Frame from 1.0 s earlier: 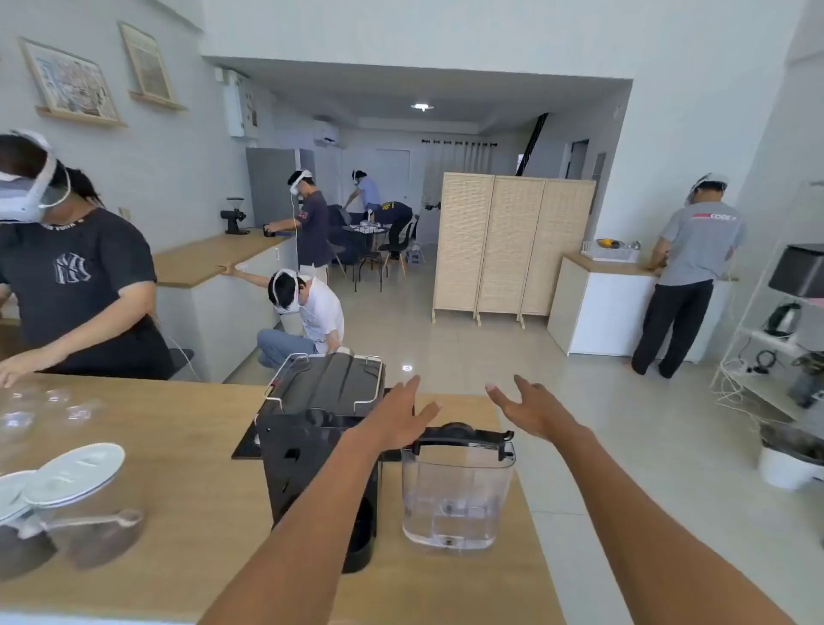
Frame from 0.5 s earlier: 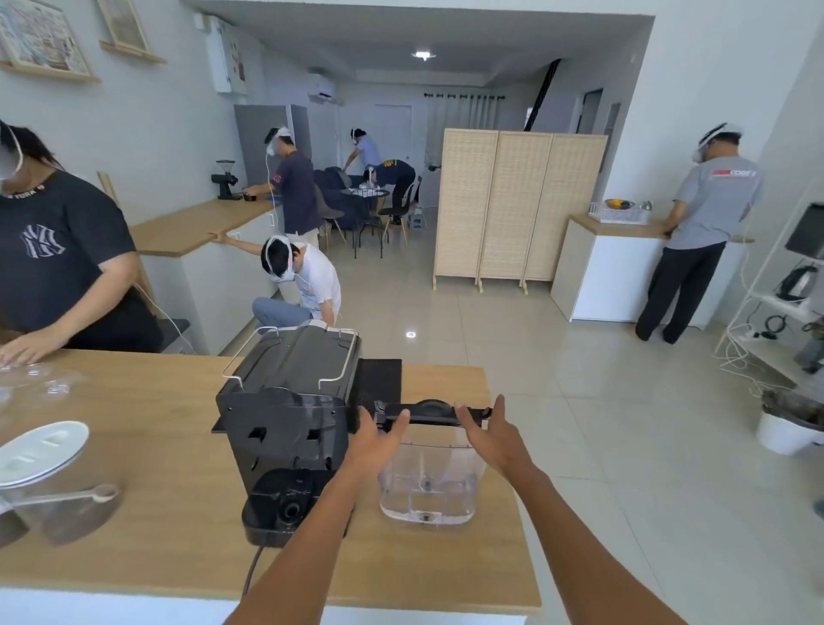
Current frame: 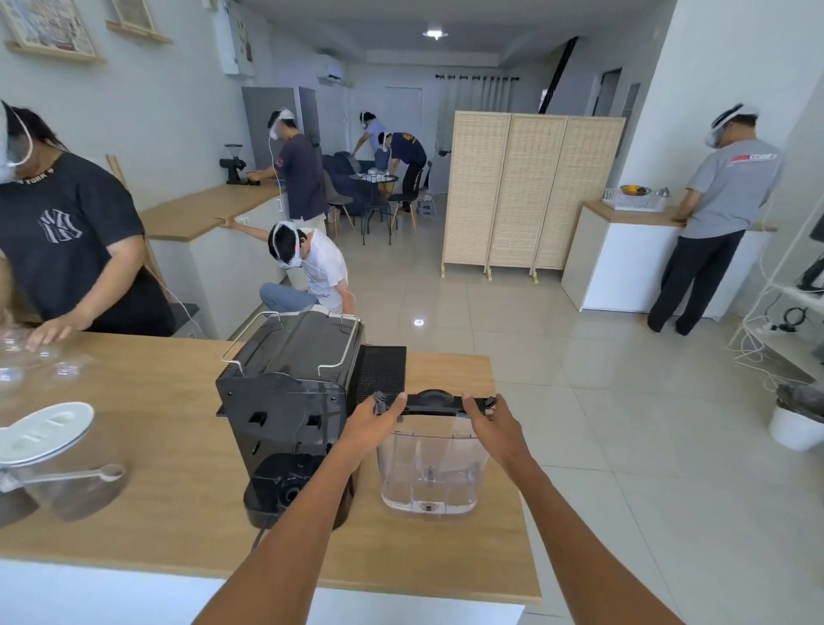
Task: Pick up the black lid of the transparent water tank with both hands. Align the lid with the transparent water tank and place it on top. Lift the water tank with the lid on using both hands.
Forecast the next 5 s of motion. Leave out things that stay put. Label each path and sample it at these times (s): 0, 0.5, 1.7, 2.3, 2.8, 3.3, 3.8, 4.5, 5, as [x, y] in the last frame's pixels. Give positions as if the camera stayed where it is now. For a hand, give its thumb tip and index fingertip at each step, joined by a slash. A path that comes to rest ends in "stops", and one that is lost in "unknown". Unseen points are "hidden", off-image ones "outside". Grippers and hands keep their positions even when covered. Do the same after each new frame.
black water tank lid: [434, 403] [436, 401] [437, 406] [436, 400] [436, 402] [435, 410] [436, 413] [431, 404] [343, 413]
transparent water tank: [433, 465] [433, 465] [433, 465] [433, 465] [433, 465] [433, 465] [434, 469] [428, 464] [347, 482]
left hand: [405, 390]/[389, 398] [409, 405]/[378, 382] [402, 407]/[387, 388] [403, 393]/[396, 383] [406, 382]/[388, 369] [420, 422]/[391, 378] [430, 436]/[391, 380] [416, 434]/[374, 371] [319, 444]/[279, 374]
right hand: [464, 386]/[487, 396] [467, 400]/[479, 379] [477, 367]/[480, 367] [470, 370]/[488, 361] [469, 385]/[493, 364] [458, 422]/[488, 380] [451, 451]/[481, 386] [451, 448]/[492, 375] [362, 459]/[420, 377]

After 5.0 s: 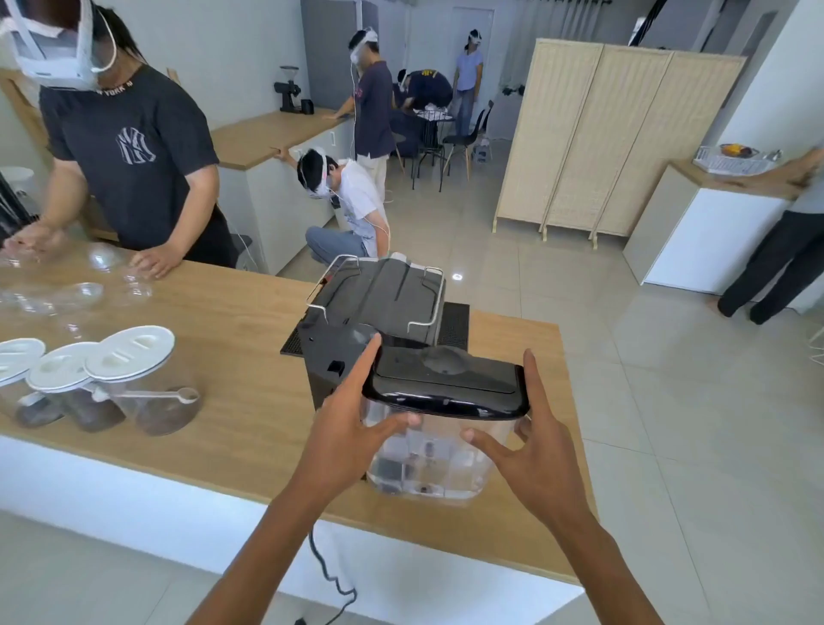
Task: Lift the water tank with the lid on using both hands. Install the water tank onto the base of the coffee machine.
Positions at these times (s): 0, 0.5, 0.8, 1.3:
black water tank lid: [445, 381] [370, 353] [353, 351] [354, 346]
transparent water tank: [434, 450] [349, 413] [332, 406] [332, 399]
left hand: [418, 411]/[376, 329] [342, 379]/[311, 308] [328, 371]/[294, 306] [326, 365]/[298, 305]
right hand: [466, 434]/[533, 351] [379, 396]/[454, 331] [361, 386]/[436, 326] [365, 382]/[438, 322]

